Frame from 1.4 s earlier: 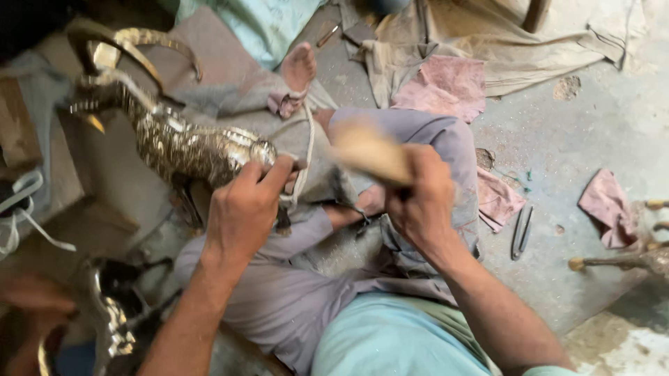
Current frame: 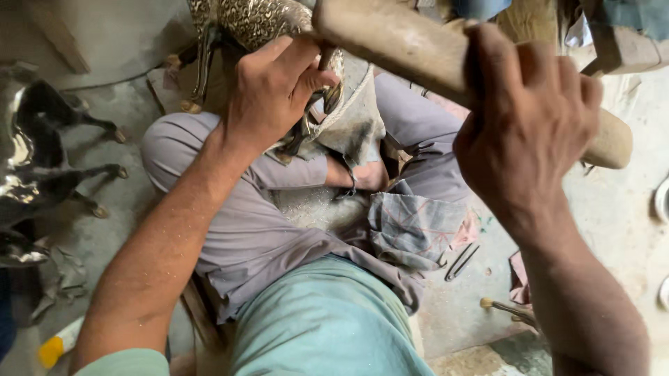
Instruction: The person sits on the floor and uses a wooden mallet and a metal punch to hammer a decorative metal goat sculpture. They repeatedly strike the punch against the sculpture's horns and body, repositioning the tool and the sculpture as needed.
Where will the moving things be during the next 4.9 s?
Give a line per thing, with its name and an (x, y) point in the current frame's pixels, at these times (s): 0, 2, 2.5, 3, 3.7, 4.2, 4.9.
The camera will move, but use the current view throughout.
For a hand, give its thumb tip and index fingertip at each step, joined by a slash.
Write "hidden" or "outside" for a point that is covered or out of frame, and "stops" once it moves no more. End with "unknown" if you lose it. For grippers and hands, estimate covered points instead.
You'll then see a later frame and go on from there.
wooden mallet: (465, 71) (407, 102) (423, 96) (400, 106) (400, 107) (486, 72) (468, 47)
metal punch: (326, 54) hidden (327, 69) hidden hidden (292, 61) (321, 71)
right hand: (495, 86)/(491, 22) (438, 137)/(436, 73) (446, 134)/(445, 73) (429, 126)/(432, 77) (435, 122)/(437, 88) (509, 128)/(514, 74) (486, 97)/(493, 47)

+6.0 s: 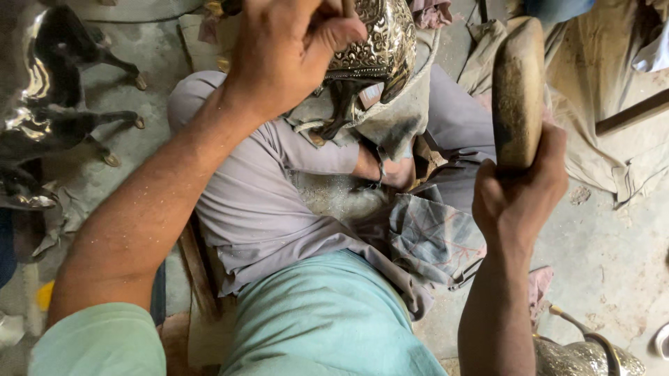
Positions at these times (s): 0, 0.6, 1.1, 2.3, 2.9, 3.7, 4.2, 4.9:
wooden mallet: (518, 115) (537, 80) (509, 98) (586, 61) (527, 75) (451, 62) (474, 115) (540, 147)
metal punch: (348, 10) (391, 46) (364, 21) (397, 41) (394, 51) (295, 98) (301, 73) (390, 59)
engraved brass goat sculpture: (366, 37) (366, 37) (366, 37) (366, 37) (366, 37) (357, 21) (412, 103) (412, 103)
left hand: (359, 34)/(343, 22) (378, 52)/(390, 31) (364, 38)/(369, 19) (387, 70)/(390, 33) (383, 60)/(386, 35) (301, 117)/(289, 101) (318, 94)/(307, 76) (389, 69)/(394, 52)
right hand: (501, 169)/(524, 138) (554, 121)/(577, 71) (519, 148)/(539, 119) (559, 111)/(586, 59) (556, 116)/(575, 70) (387, 83)/(432, 35) (428, 119)/(463, 103) (529, 182)/(578, 144)

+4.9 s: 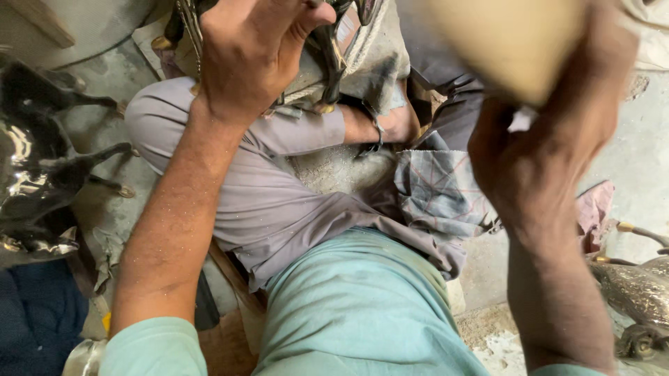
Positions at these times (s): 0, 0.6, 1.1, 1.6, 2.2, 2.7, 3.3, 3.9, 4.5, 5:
wooden mallet: (517, 47) (560, 52) (535, 54) (501, 48) (488, 42) (486, 36) (429, 39) (461, 6) outside outside
metal punch: (314, 4) hidden hidden hidden hidden (300, 28) (284, 29) (270, 31) (261, 27) (253, 25)
right hand: (519, 93)/(557, 29) (553, 94)/(560, 28) (536, 82)/(552, 23) (545, 65)/(537, 28) (532, 84)/(528, 22) (534, 58)/(516, 19) (527, 61)/(503, 13) (511, 43)/outside outside outside

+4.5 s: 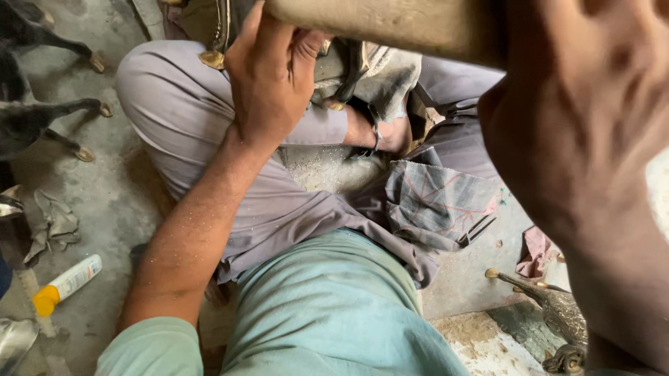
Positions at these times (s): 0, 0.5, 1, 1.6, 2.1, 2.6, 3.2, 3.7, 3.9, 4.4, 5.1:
wooden mallet: (460, 26) (472, 8) (448, 12) (475, 16) outside outside (477, 59) (485, 95) (493, 95) (480, 92) (464, 117)
metal punch: (308, 20) (300, 15) hidden hidden (209, 24) (217, 32) (333, 7) (346, 19) (351, 24) (363, 35) hidden
engraved brass goat sculpture: (350, 63) (350, 63) (350, 63) (350, 63) outside outside outside stops
left hand: (322, 27)/(307, 5) (323, 22)/(306, 2) (322, 28)/(308, 12) (327, 33)/(312, 17) (232, 44)/outside (234, 58)/(214, 23) (360, 28)/outside (377, 30)/outside (368, 26)/outside (373, 36)/outside (335, 44)/(368, 25)
right hand: (559, 43)/outside (519, 40)/outside (536, 60)/outside (549, 72)/(535, 5) (388, 19)/outside (399, 3)/outside (433, 72)/(480, 43) (493, 109)/(525, 74) (502, 130)/(531, 84) (491, 96)/(515, 81) (478, 130)/(496, 102)

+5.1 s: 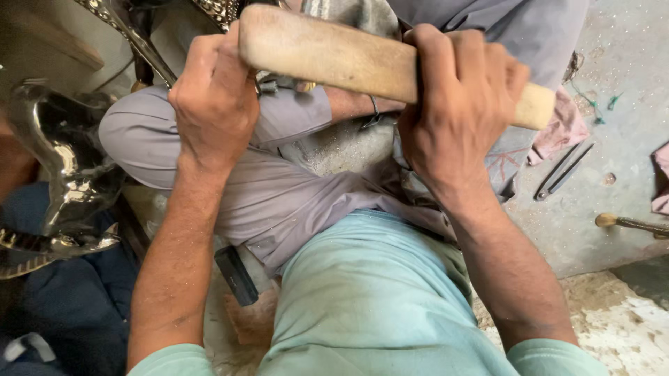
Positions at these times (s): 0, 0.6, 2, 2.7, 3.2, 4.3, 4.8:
wooden mallet: (397, 71) (385, 59) (384, 55) (384, 59) (372, 54) (393, 74) (407, 72)
left hand: (239, 60)/(243, 31) (235, 58)/(230, 25) (245, 85)/(233, 58) (253, 91)/(244, 72) (250, 90)/(242, 75) (263, 93)/(249, 84) (273, 96)/(254, 80)
right hand: (429, 76)/(421, 38) (421, 89)/(423, 30) (405, 76)/(407, 6) (385, 71)/(397, 4) (391, 79)/(397, 12) (412, 75)/(401, 34) (414, 68)/(403, 40)

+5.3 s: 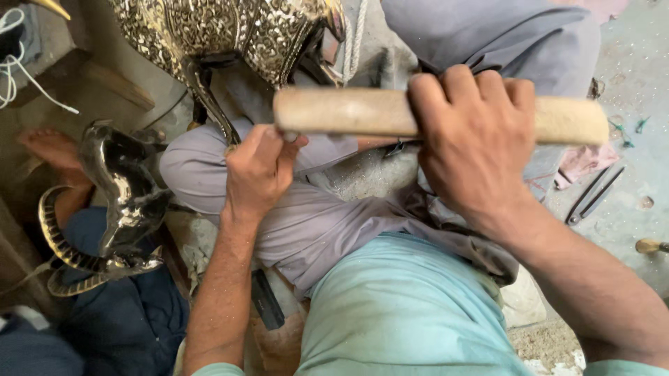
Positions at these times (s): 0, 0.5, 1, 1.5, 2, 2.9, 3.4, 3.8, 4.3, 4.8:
wooden mallet: (429, 115) (400, 128) (420, 140) (412, 137) (410, 147) (389, 108) (322, 125) (345, 94) (339, 95) (337, 97)
metal punch: (289, 138) (283, 136) hidden hidden hidden (241, 116) (250, 111) (257, 108) hidden hidden
left hand: (298, 139)/(290, 134) (303, 131)/(284, 125) (287, 140)/(290, 120) (283, 142)/(290, 124) (283, 145)/(290, 129) (265, 107)/(242, 103) (270, 115)/(250, 104) (264, 100)/(246, 95) (264, 116)/(250, 99) (266, 114)/(247, 102)
right hand: (443, 109)/(427, 92) (428, 166)/(419, 92) (433, 139)/(403, 103) (432, 138)/(405, 105) (429, 156)/(399, 106) (432, 130)/(395, 66) (380, 109)/(323, 74) (385, 91)/(340, 55) (384, 91)/(344, 56) (404, 99)/(345, 65)

